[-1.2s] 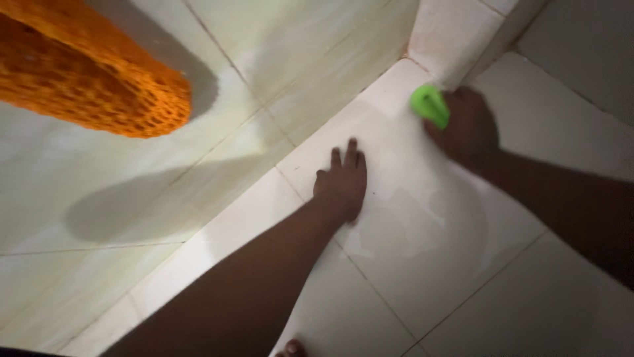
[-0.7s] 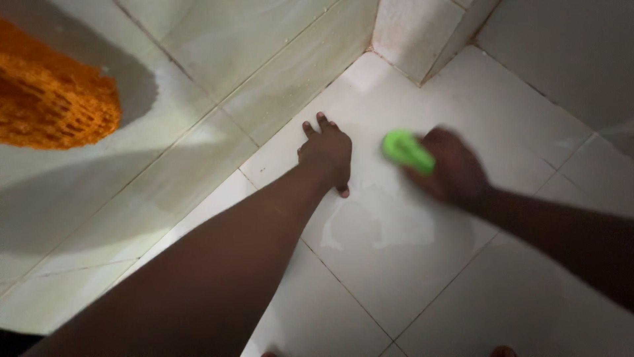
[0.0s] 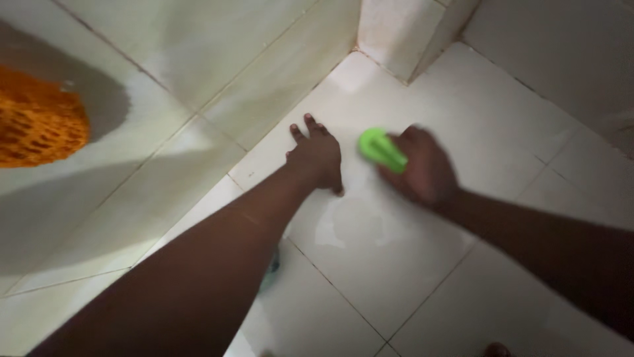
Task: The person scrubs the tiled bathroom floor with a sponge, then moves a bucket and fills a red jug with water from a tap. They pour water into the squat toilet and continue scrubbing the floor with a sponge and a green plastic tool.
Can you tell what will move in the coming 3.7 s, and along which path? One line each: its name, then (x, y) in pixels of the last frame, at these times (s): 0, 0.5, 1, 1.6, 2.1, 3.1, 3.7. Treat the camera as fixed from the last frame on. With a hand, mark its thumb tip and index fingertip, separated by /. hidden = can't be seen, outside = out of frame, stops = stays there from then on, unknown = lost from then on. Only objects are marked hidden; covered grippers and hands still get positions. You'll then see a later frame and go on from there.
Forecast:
green plastic scrub brush: (381, 150) (480, 59) (414, 148) (466, 100) (439, 145) (517, 91) (379, 259)
left hand: (342, 195)/(318, 127) (364, 188)/(332, 109) stops
right hand: (386, 166)/(392, 134) (466, 84)/(484, 71) (417, 166)/(421, 146) (458, 120)/(475, 109) (436, 164)/(446, 148) (501, 106)/(520, 101) (400, 275)/(389, 252)

